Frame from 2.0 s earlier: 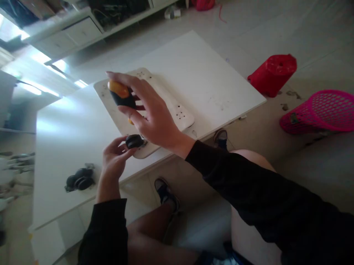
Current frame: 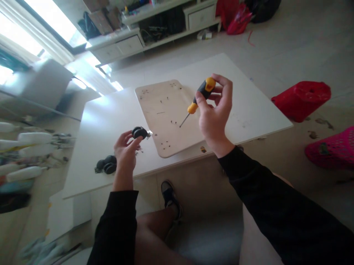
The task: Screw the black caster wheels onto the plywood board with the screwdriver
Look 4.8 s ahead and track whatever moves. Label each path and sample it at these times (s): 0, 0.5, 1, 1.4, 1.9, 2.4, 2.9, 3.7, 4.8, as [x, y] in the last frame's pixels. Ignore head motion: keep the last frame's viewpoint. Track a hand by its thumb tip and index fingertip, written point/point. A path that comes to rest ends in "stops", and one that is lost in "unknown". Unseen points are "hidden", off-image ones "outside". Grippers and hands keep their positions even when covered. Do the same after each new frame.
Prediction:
yellow and black screwdriver: [198, 100] [190, 106] [187, 109] [185, 110] [183, 111] [184, 110] [190, 108] [207, 112] [213, 122]
black caster wheel: [140, 133] [116, 147] [121, 150] [121, 145] stops
small metal screw: [180, 127] [173, 131] [170, 135] [168, 136] [160, 139] [165, 138] hidden hidden hidden
left hand: [142, 138]/[134, 133] [120, 147]/[113, 146] [127, 150]/[119, 149] [125, 147]/[113, 146] [167, 141]/[166, 136] [163, 139]/[165, 139] [136, 151]/[137, 150] [153, 144]/[150, 143] [167, 146]/[157, 137]
right hand: [198, 93]/[208, 75] [189, 101]/[201, 83] [186, 105]/[197, 87] [184, 106]/[196, 88] [185, 103]/[200, 90] [187, 101]/[202, 90] [192, 97]/[207, 86] [207, 95]/[210, 86] [205, 127]/[208, 127]

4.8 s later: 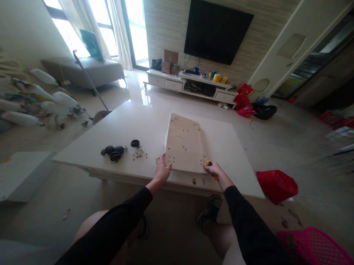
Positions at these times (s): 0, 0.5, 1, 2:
yellow and black screwdriver: [210, 165] [201, 174] [200, 167] [191, 170]
plywood board: [185, 143] [192, 148] [185, 147] [186, 150]
right hand: [202, 165]/[204, 167] [193, 173]/[196, 178] [196, 170]/[197, 165] [191, 172]/[189, 159]

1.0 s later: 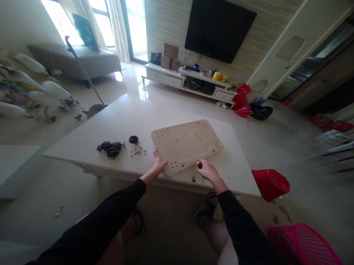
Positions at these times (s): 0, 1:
yellow and black screwdriver: [199, 165] [191, 168]
right hand: [195, 168]/[196, 163] [191, 170]/[188, 157]

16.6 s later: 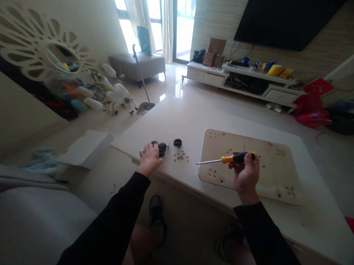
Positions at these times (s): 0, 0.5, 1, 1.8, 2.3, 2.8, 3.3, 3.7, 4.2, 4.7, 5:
yellow and black screwdriver: [232, 158] [265, 156] [260, 156] [257, 156] [255, 155] [253, 155] [248, 153] [248, 154] [259, 155] [253, 162] [251, 164]
black caster wheel: [160, 154] [161, 154] [188, 157] [191, 160] [192, 160] [193, 161] [194, 162] [194, 160] [194, 161] [206, 173] [207, 175]
left hand: [159, 157]/[159, 149] [160, 157]/[161, 152] [187, 161]/[187, 155] [191, 164]/[190, 159] [191, 165]/[191, 159] [191, 165]/[191, 160] [193, 166]/[193, 161] [192, 165]/[192, 160] [194, 165]/[193, 160] [203, 178]/[207, 171] [203, 181]/[208, 172]
right hand: [249, 152]/[245, 155] [270, 152]/[280, 159] [261, 154]/[269, 155] [257, 155]/[264, 154] [254, 155]/[261, 153] [249, 155]/[257, 152] [241, 154]/[249, 149] [245, 155]/[255, 147] [259, 154]/[271, 153] [262, 161]/[269, 159] [259, 163]/[266, 160]

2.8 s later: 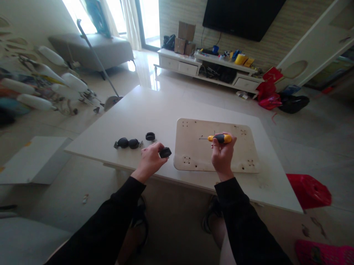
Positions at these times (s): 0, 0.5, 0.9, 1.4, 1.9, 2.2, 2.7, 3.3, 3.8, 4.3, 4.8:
yellow and black screwdriver: [217, 138] [212, 137] [213, 137] [221, 137] [215, 144] [214, 146] [212, 146] [218, 145] stops
black caster wheel: [165, 152] [167, 153] [166, 152] [166, 152] [177, 162] stops
left hand: [165, 157]/[164, 152] [166, 157]/[165, 153] [166, 157]/[164, 152] [167, 157]/[165, 152] [176, 168]/[179, 159] [176, 170]/[180, 161] [176, 170]/[182, 158] stops
right hand: [214, 138]/[220, 135] [207, 138]/[213, 133] [210, 139]/[217, 130] [221, 136]/[230, 134] [221, 142]/[228, 139] [219, 144]/[225, 140] [217, 145]/[224, 140] [227, 141]/[231, 140] stops

